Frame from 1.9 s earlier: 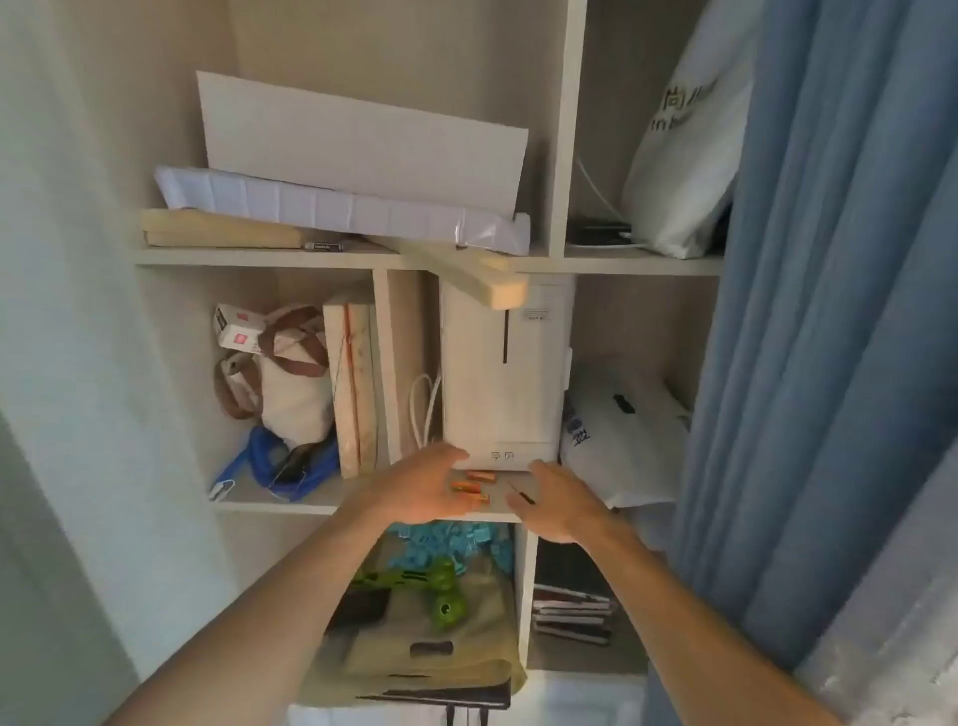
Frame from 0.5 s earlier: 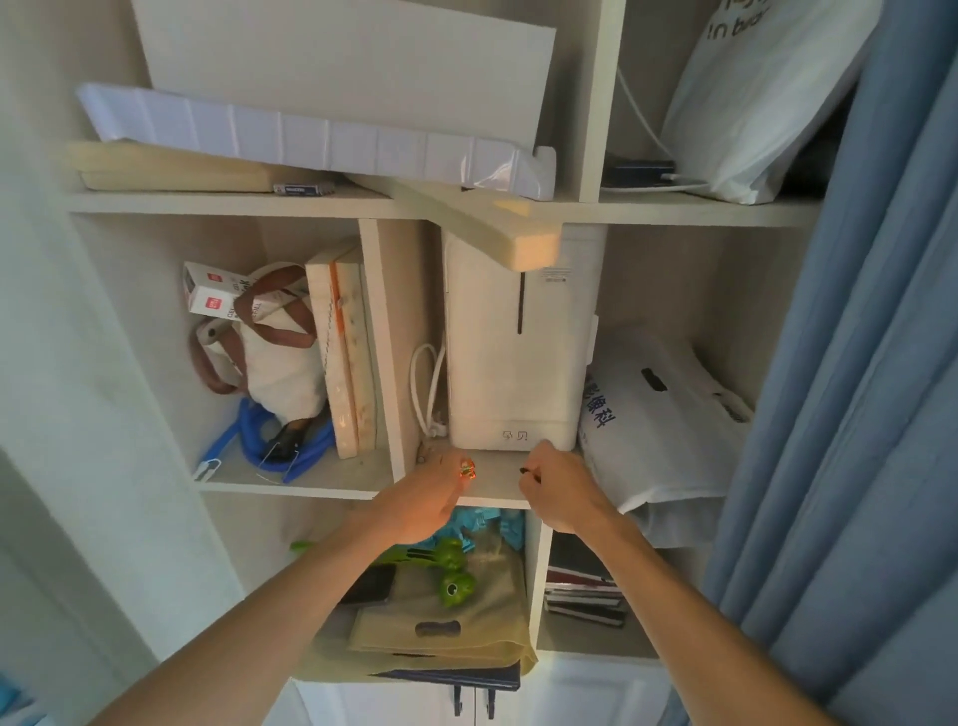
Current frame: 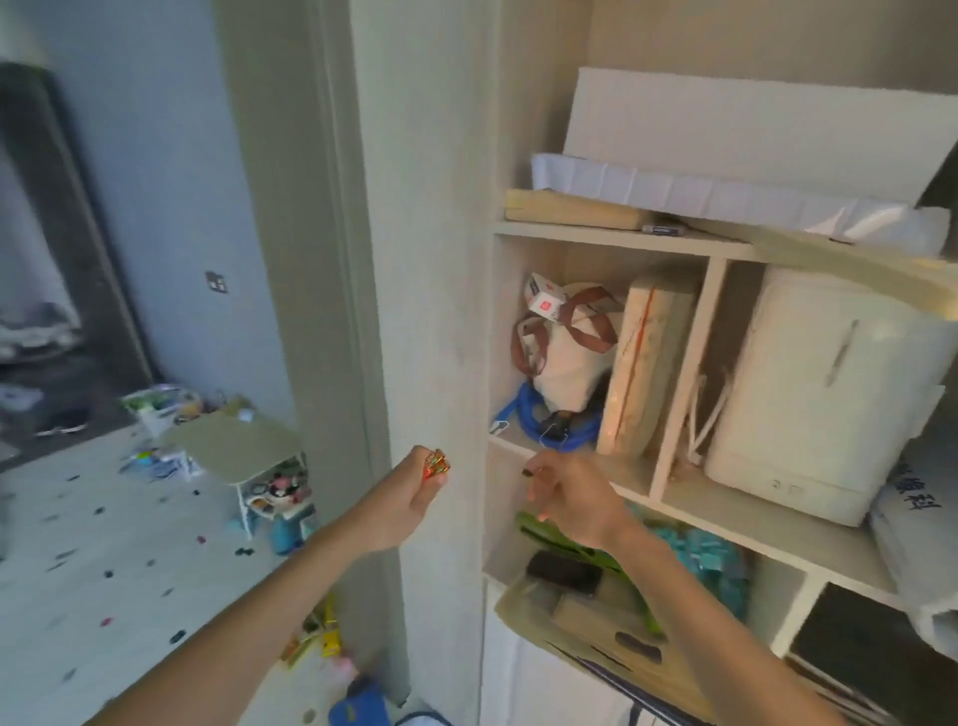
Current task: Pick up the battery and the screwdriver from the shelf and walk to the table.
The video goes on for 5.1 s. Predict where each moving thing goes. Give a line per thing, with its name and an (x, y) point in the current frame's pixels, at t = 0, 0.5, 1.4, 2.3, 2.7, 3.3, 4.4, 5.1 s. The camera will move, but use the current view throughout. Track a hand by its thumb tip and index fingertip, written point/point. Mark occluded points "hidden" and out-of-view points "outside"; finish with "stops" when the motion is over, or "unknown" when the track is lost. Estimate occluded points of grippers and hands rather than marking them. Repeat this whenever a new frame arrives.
small black-handled screwdriver: (530, 473) (119, 472) outside outside (77, 288) (148, 313) (228, 421) (229, 422)
orange AA battery: (437, 458) outside outside outside (30, 264) (110, 281) (199, 415) (189, 412)
orange AA battery: (437, 464) outside outside outside (30, 266) (106, 280) (197, 415) (185, 412)
orange AA battery: (433, 470) outside outside outside (32, 269) (111, 285) (200, 418) (188, 415)
left hand: (440, 473)/(432, 478) outside outside outside (48, 278)/(42, 279) (133, 301)/(133, 301) (214, 426)/(216, 425) (210, 425)/(224, 415)
right hand: (536, 484)/(526, 485) (119, 478)/(116, 482) outside outside (77, 289)/(77, 292) (143, 313)/(146, 316) (227, 422)/(228, 422) (228, 423)/(229, 422)

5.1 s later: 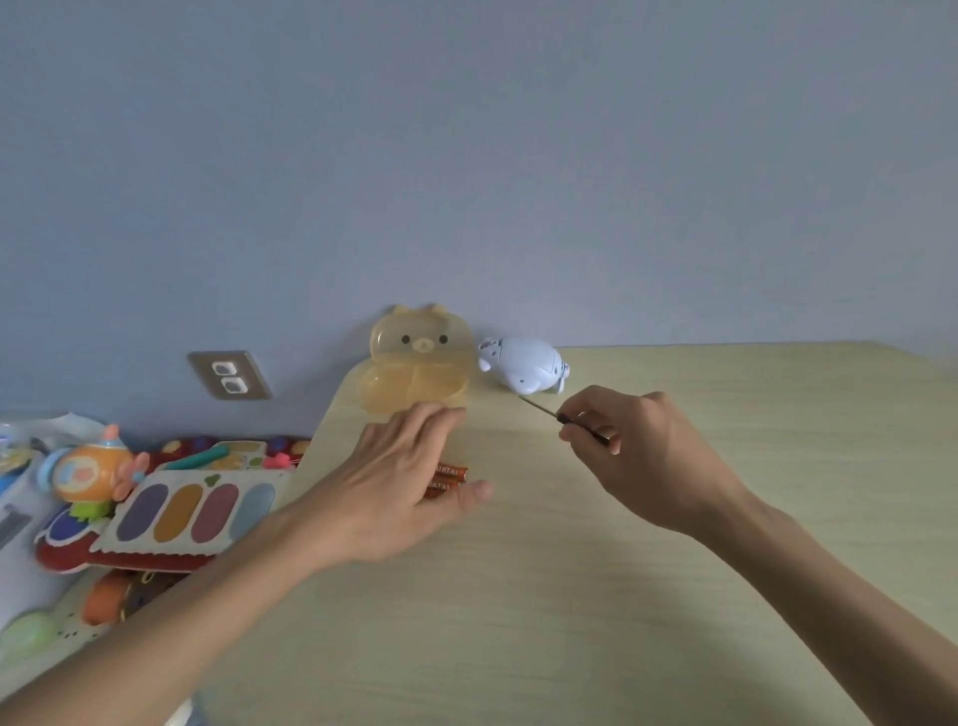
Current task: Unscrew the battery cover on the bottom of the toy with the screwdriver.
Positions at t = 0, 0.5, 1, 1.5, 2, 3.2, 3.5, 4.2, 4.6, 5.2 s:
small black-handled screwdriver: (563, 418) (646, 400) (650, 408) (639, 465) (623, 474) (637, 492) (624, 485) (626, 497) (658, 468) (791, 485)
light blue animal toy: (524, 364) (529, 364) (582, 466) (589, 508) (592, 514) (596, 521) (592, 517) (588, 520) (584, 519) (580, 517)
light blue battery cover: hidden hidden (589, 466) (599, 522) (595, 531) (607, 544) (598, 538) (597, 545) stops
orange AA battery: (449, 472) (464, 443) stops
orange AA battery: (443, 485) (456, 459) stops
orange AA battery: (433, 494) (444, 436) stops
left hand: (490, 481)/(469, 402) (520, 392)/(523, 334) (581, 490)/(581, 416) (562, 536)/(567, 458) (568, 540)/(576, 461) (569, 546)/(584, 474) (566, 542)/(580, 468) (563, 546)/(576, 469) (560, 541)/(572, 471) (556, 540)/(569, 466)
right hand: (575, 425)/(566, 421) (663, 408)/(644, 406) (682, 415)/(677, 414) (683, 461)/(667, 455) (666, 469)/(644, 466) (654, 452)/(648, 466) (656, 486)/(637, 492) (655, 496)/(641, 506) (671, 442)/(712, 497) (799, 486)/(803, 491)

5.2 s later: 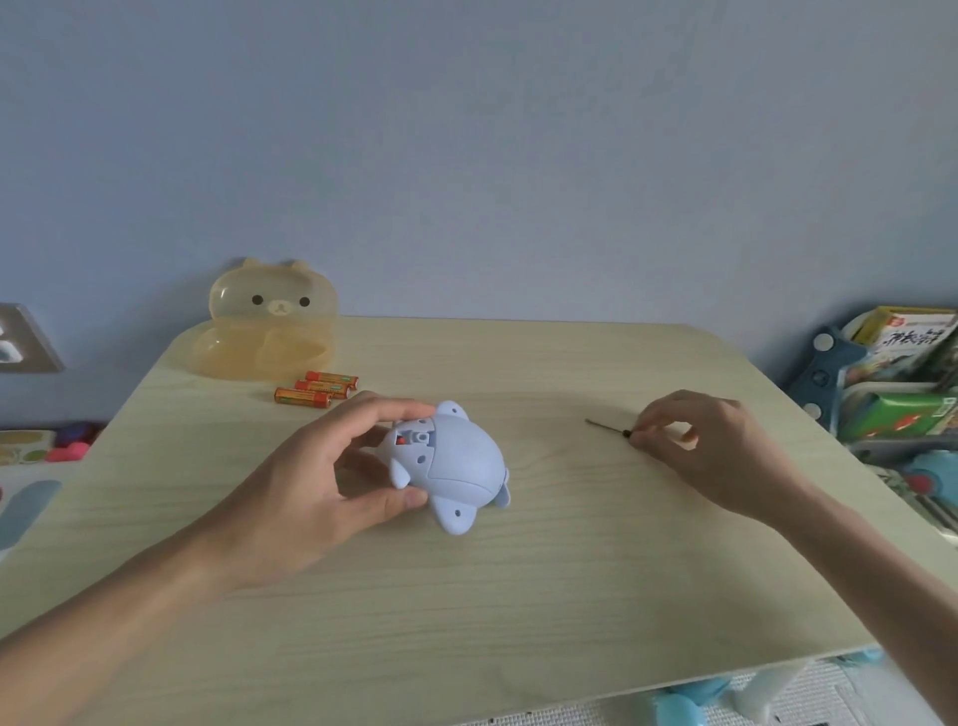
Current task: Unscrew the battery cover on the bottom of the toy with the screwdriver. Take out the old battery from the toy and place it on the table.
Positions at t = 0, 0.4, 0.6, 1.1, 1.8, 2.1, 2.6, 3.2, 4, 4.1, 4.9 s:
light blue animal toy: (448, 464) (448, 466) (450, 477) (451, 484) (444, 481) (443, 481) (444, 480) (444, 484) (431, 495) (431, 493) (430, 482)
light blue battery cover: (467, 455) (466, 458) (470, 464) (468, 467) (574, 455) (556, 474) stops
dark blue AA battery: hidden hidden hidden hidden (454, 453) (454, 455) (452, 451) (446, 454) (416, 448) (416, 444) (226, 325)
dark blue AA battery: hidden hidden hidden hidden (456, 474) (455, 475) (453, 475) (446, 476) (434, 483) (432, 484) (433, 473)
dark blue AA battery: hidden hidden hidden hidden (452, 492) (452, 493) (449, 496) (446, 499) (432, 502) (429, 498) (431, 493)
left hand: (423, 491)/(438, 415) (424, 490)/(440, 415) (428, 495)/(440, 424) (421, 498)/(439, 451) (408, 505)/(426, 434) (403, 506)/(423, 433) (403, 524)/(424, 439) (457, 543)/(482, 457) (464, 462)/(434, 432) (452, 445)/(436, 427) (246, 337)/(246, 325)
right hand: (634, 436)/(637, 440) (570, 439)/(558, 394) (471, 530)/(425, 434) (468, 534)/(407, 451) (568, 502)/(544, 431) (559, 518)/(534, 437) (476, 519)/(466, 421) (477, 488)/(463, 419) (463, 478)/(456, 437) stops

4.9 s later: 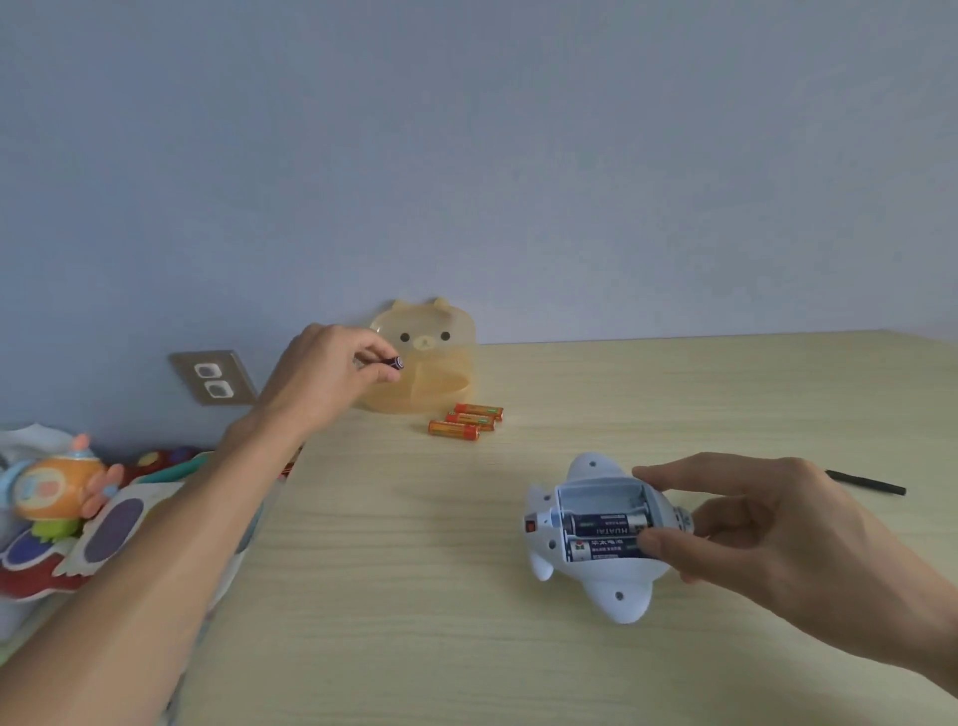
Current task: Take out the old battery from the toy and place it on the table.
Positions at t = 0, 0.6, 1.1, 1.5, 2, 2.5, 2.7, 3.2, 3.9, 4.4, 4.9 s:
light blue animal toy: (605, 534) (603, 534) (592, 533) (591, 542) (594, 551) (601, 554) (602, 550) (585, 536) (580, 536) (584, 539) (604, 549)
dark blue AA battery: (606, 524) (604, 525) (599, 526) (601, 532) (608, 542) (615, 529) (612, 527) (416, 342) (390, 391) stops
dark blue AA battery: (608, 548) (614, 551) (601, 555) (602, 559) (607, 572) (619, 577) (619, 573) (583, 552) (577, 553) (589, 565) (608, 577)
left hand: (398, 372)/(398, 361) (420, 378)/(423, 361) (571, 582)/(579, 461) (575, 573)/(591, 463) (581, 577)/(611, 474) (585, 579)/(609, 488) (589, 574)/(616, 469) (559, 562)/(571, 463) (554, 559)/(565, 466) (566, 588)/(563, 480) (640, 647)/(643, 560)
right hand: (649, 539)/(627, 482) (644, 541)/(630, 478) (641, 568)/(631, 497) (616, 631)/(564, 528) (607, 653)/(557, 542) (603, 540)/(611, 514) (611, 543)/(621, 536) (428, 353)/(430, 353) (420, 368)/(410, 357) (669, 649)/(607, 491) (647, 607)/(611, 475)

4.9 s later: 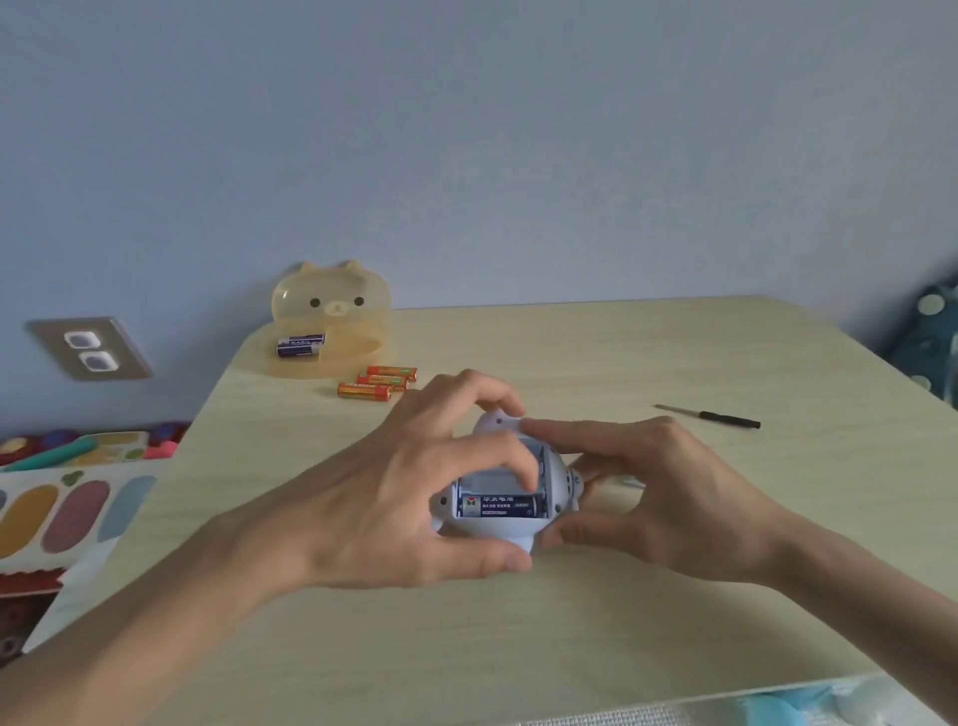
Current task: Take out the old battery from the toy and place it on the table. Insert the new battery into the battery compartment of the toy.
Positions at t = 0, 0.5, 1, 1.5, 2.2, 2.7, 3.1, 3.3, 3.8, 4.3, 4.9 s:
light blue animal toy: (503, 486) (505, 493) (499, 497) (496, 490) (493, 486) (492, 487) (483, 483) (484, 484) (482, 484) stops
orange AA battery: (391, 371) (391, 371) (391, 371) (391, 371) (391, 371) (391, 371) (391, 371) (391, 371) (430, 367) (532, 349) (484, 446)
dark blue AA battery: (500, 506) (501, 503) (489, 487) (498, 438) (303, 344) (296, 348) stops
left hand: (530, 567)/(535, 491) (548, 531)/(530, 507) (530, 497)/(517, 487) (500, 461)/(496, 454) (301, 352)/(313, 338) (433, 557)/(462, 411) (442, 518)/(459, 417) (442, 516)/(460, 422) (444, 520)/(457, 416) (441, 525)/(458, 420) (439, 515)/(470, 427)
right hand: (540, 535)/(511, 419) (534, 517)/(527, 473) (526, 529)/(522, 485) (542, 530)/(535, 480) (537, 535)/(519, 470) (540, 540)/(526, 479) (516, 416)/(488, 367) (420, 346)/(414, 334) (442, 365)/(434, 361) (550, 374)/(522, 329) (489, 445)/(459, 424)

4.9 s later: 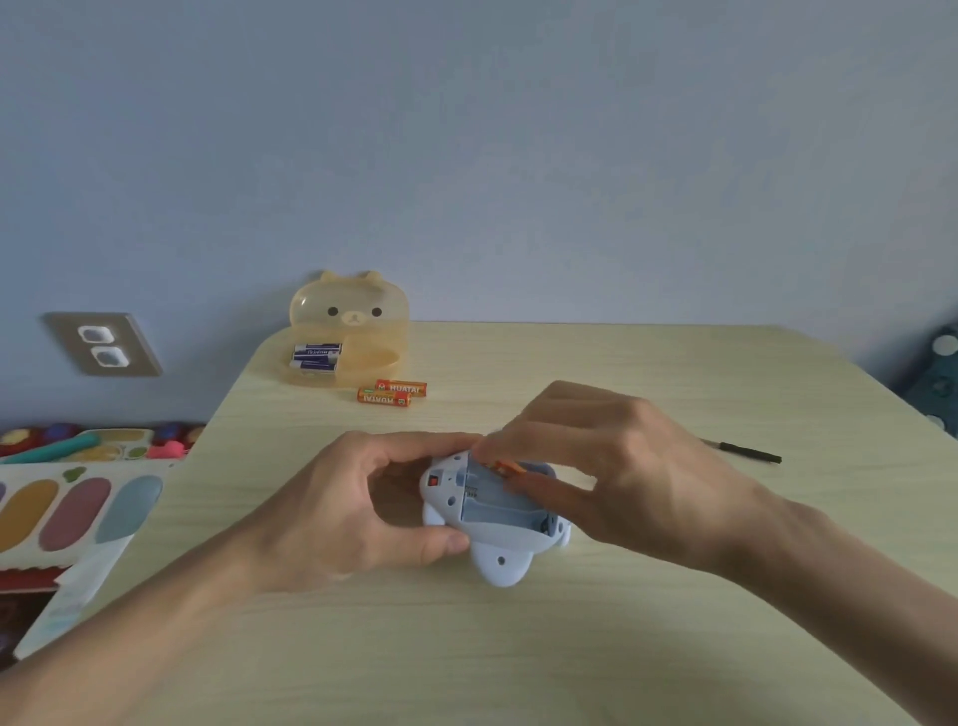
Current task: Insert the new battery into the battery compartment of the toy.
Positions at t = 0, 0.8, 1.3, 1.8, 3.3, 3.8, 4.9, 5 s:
orange AA battery: (509, 469) (510, 475) (511, 475) (509, 474) (486, 462) (501, 468) stops
orange AA battery: (401, 388) (401, 388) (397, 386) (515, 388) (486, 484) (502, 490) (515, 478) (518, 479)
orange AA battery: (383, 397) (383, 397) (383, 397) (383, 397) (383, 397) (380, 390) (497, 489) (494, 494)
left hand: (456, 536)/(492, 448) (459, 538)/(481, 441) stops
right hand: (512, 467)/(482, 444) (492, 400)/(475, 387) (422, 386)/(422, 377) (516, 395)/(483, 380) (499, 489)/(502, 488) (383, 393)/(406, 372) (503, 493)/(491, 474) (490, 501)/(480, 490)

